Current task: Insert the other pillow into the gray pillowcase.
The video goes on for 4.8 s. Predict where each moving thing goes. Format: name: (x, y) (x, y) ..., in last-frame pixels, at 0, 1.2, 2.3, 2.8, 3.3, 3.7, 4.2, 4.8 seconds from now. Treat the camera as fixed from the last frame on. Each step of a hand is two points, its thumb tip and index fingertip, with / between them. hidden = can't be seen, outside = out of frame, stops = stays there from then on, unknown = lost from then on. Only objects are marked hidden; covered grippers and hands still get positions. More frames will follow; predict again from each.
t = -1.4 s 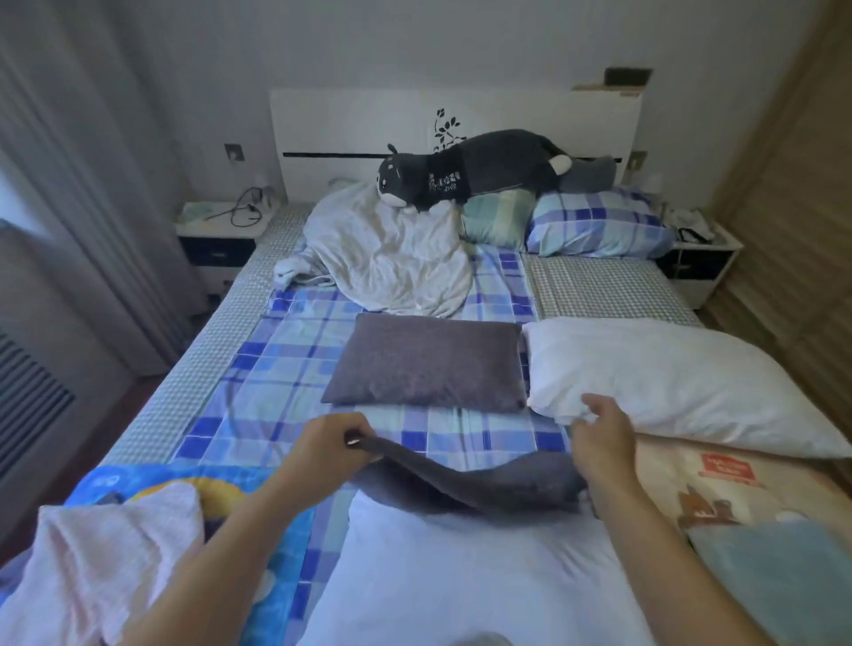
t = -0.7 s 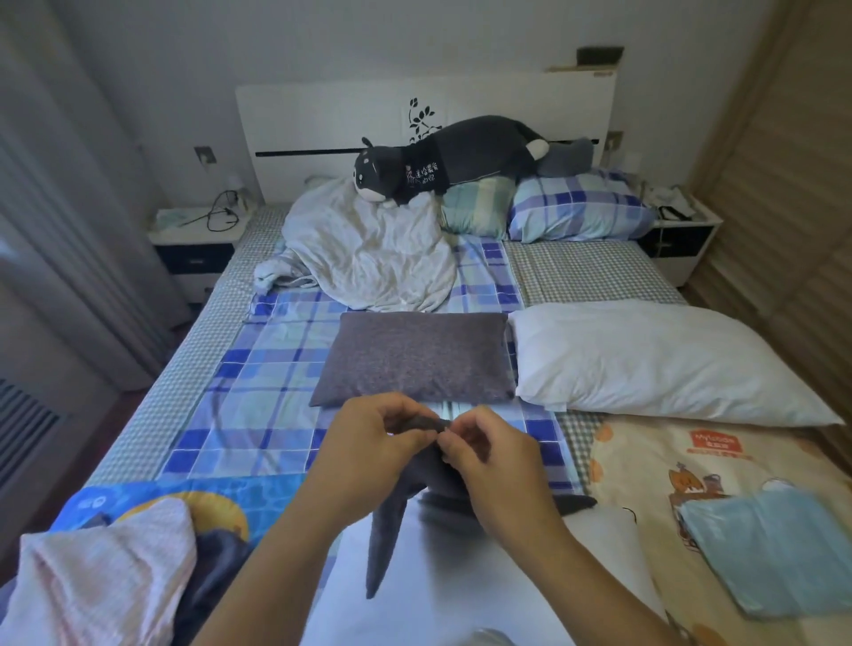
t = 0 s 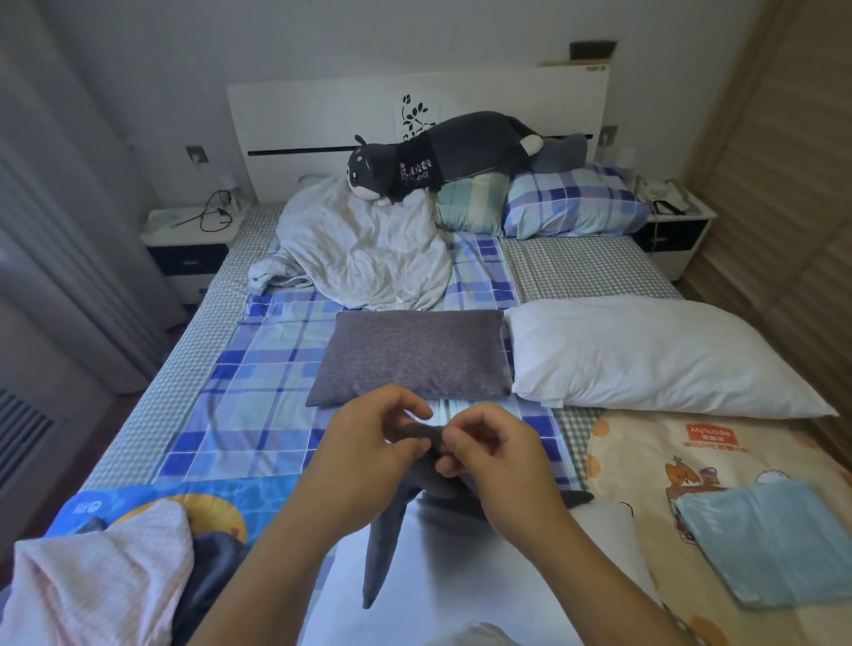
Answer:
gray zippered pillowcase: (426, 477) (462, 546) (467, 498) (414, 416) (397, 327) (405, 359) (443, 414) (431, 423)
left hand: (417, 440)/(429, 421) (465, 522)/(476, 531) (397, 461)/(403, 499) (358, 248)/(341, 266) (175, 217)/(188, 201) (303, 254)/(324, 260) (350, 291)/(383, 299) (332, 278)/(341, 293)
right hand: (452, 433)/(449, 439) (483, 494)/(483, 505) (556, 399)/(546, 401) (549, 270)/(537, 229) (468, 251)/(481, 213) (503, 205)/(486, 217) (465, 309)/(478, 303) (450, 333)/(454, 335)

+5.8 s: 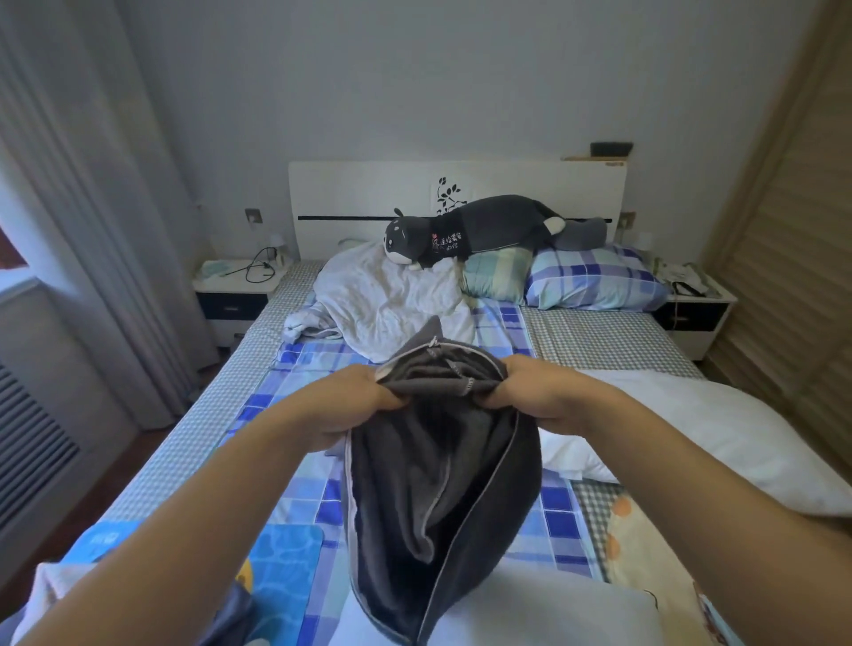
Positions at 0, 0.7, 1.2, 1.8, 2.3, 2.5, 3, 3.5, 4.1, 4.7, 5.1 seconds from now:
gray zippered pillowcase: (442, 482) (433, 504) (450, 506) (236, 462) (233, 561) (230, 541) (271, 478) (350, 500) (339, 470) (322, 531) (290, 546)
white pillow with dark red piping: (519, 610) (519, 610) (519, 610) (519, 610) (355, 574) (350, 555) (400, 423) (473, 466) (480, 590) (474, 537) (483, 620)
left hand: (403, 404)/(413, 406) (411, 429)/(418, 417) (428, 474)/(453, 467) (215, 399)/(225, 392) (240, 628)/(240, 624) (241, 582)/(240, 575) (264, 423)/(265, 415) (365, 397)/(368, 384) (357, 463)/(347, 459) (318, 416)/(322, 405) (282, 422)/(276, 416)
right hand: (472, 406)/(467, 405) (438, 415)/(430, 413) (460, 431)/(441, 421) (470, 492)/(472, 495) (378, 559)/(407, 545) (382, 573)/(393, 560) (512, 415)/(505, 413) (474, 436)/(469, 457) outside/(361, 586) (481, 429)/(458, 429) (509, 566)/(486, 543)

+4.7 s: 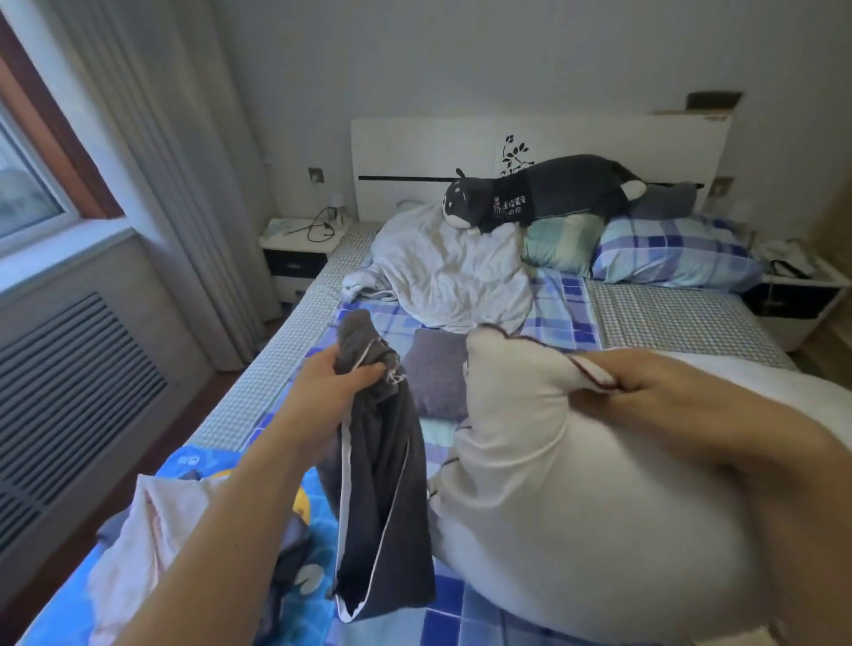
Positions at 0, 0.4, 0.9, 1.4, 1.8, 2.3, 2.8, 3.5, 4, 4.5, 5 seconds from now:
gray zippered pillowcase: (379, 480) (349, 489) (417, 429) (425, 467) (452, 527) (471, 553) (493, 565) (510, 568) (544, 568) (517, 568) (518, 525)
white pillow with dark red piping: (606, 506) (573, 600) (581, 568) (607, 585) (614, 616) (629, 627) (636, 638) outside outside outside (579, 625)
left hand: (380, 370)/(383, 359) (345, 372)/(340, 366) (432, 448)/(433, 434) (410, 509)/(446, 484) (450, 493)/(461, 483) (473, 508)/(495, 484) (491, 527)/(506, 497) (506, 567)/(487, 525) (511, 533)/(533, 521) (460, 533)/(477, 512) (402, 463)/(419, 448)
right hand: (554, 397)/(529, 394) (563, 538)/(539, 513) (534, 479)/(515, 423) (473, 493)/(465, 474) (488, 490)/(496, 490) (499, 509)/(528, 510) (492, 493)/(494, 465) (519, 498)/(513, 491) (655, 480)/(629, 535) (571, 515)/(578, 507) (656, 498)/(644, 476)

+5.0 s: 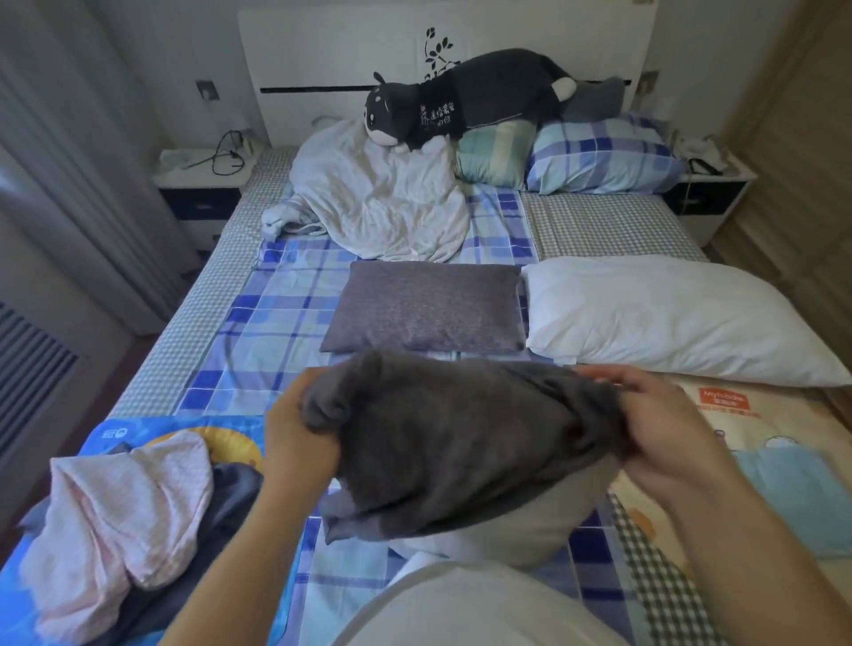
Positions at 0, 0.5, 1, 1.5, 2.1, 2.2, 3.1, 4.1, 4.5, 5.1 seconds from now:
gray zippered pillowcase: (459, 440) (476, 452) (448, 419) (409, 429) (411, 450) (411, 438) (399, 440) (410, 436) (441, 447) (510, 510)
white pillow with dark red piping: (519, 522) (537, 545) (516, 512) (461, 520) (462, 546) (463, 537) (505, 462) (525, 483) (564, 514) (610, 629)
left hand: (335, 398)/(349, 381) (384, 399)/(390, 381) (337, 342)/(334, 332) (315, 360)/(318, 348) (345, 350)/(349, 344) (354, 349)/(357, 345) (402, 519)/(399, 504) (511, 411)/(497, 403) (522, 485)/(527, 485) (510, 447)/(515, 436)
right hand: (589, 391)/(578, 372) (619, 363)/(629, 399) (599, 347)/(572, 355) (534, 432)/(518, 427) (481, 498)/(487, 405) (490, 451)/(503, 421) (531, 493)/(524, 490) (535, 470)/(563, 461) (574, 484)/(577, 489) (641, 511)/(651, 553)

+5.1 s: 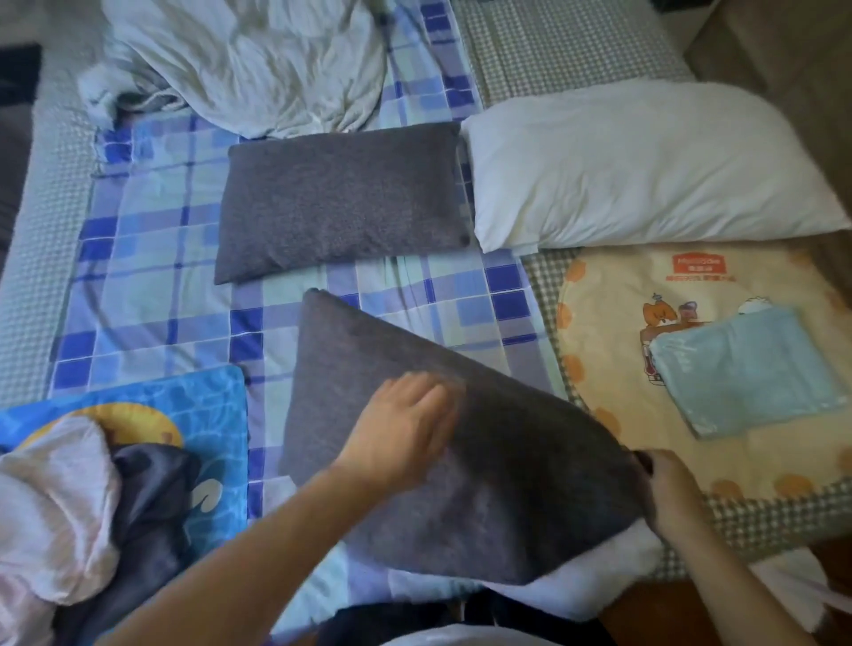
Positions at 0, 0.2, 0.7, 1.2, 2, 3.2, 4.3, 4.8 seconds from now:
gray zippered pillowcase: (466, 453) (458, 446) (433, 489) (357, 495) (341, 573) (344, 529) (381, 525) (321, 589)
white pillow with dark red piping: (579, 575) (548, 583) (560, 602) (421, 404) (440, 449) (450, 437) (488, 439) (532, 504)
left hand: (453, 414)/(460, 393) (419, 352)/(417, 324) (314, 443)/(331, 406) (300, 609)/(320, 548) (375, 504)/(342, 522) (346, 443)/(362, 427) (395, 430)/(391, 432) (364, 502)/(353, 512)
right hand: (614, 439)/(622, 478) (623, 497)/(609, 490) (600, 468)/(585, 479) (573, 487)/(576, 500) (418, 502)/(402, 494) (411, 506)/(412, 503) (387, 407)/(386, 375) (393, 538)/(365, 517)

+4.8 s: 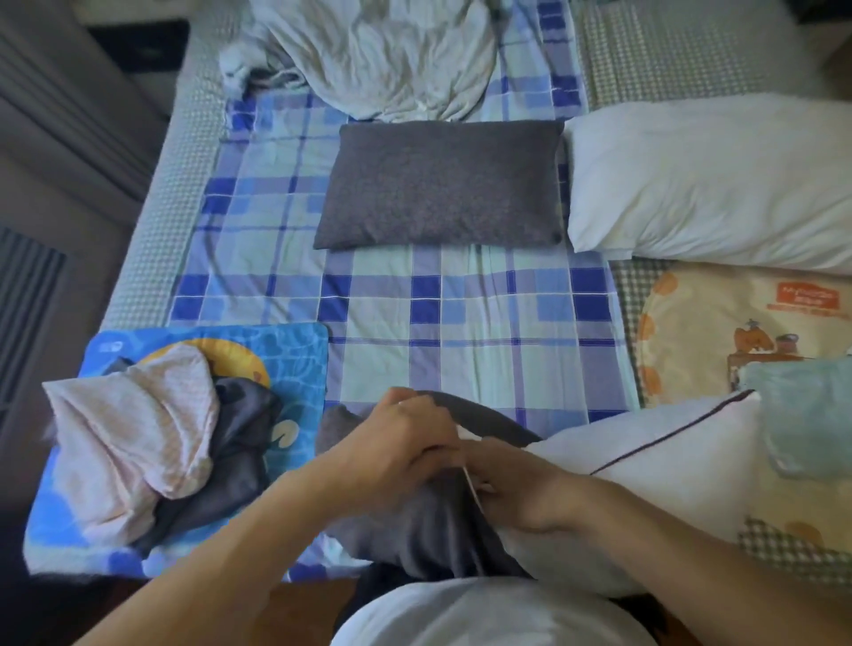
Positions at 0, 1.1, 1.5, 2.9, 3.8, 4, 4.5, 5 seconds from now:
gray zippered pillowcase: (419, 519) (519, 493) (385, 539) (456, 452) (449, 428) (438, 425) (410, 431) (414, 481)
white pillow with dark red piping: (612, 493) (602, 603) (616, 616) (562, 535) (618, 547) (620, 522) (596, 522) (601, 538)
left hand: (464, 454)/(449, 462) (455, 483)/(475, 483) (491, 530)/(497, 525) (413, 546)/(423, 532) (423, 499)/(429, 496) (397, 515)/(386, 516) (433, 541)/(441, 565) (444, 566)/(444, 611)
right hand: (471, 497)/(445, 475) (501, 612)/(499, 552) (526, 555)/(531, 529) (614, 484)/(605, 489) (481, 486)/(461, 458) (514, 502)/(471, 459) (458, 510)/(409, 485) (439, 562)/(413, 567)

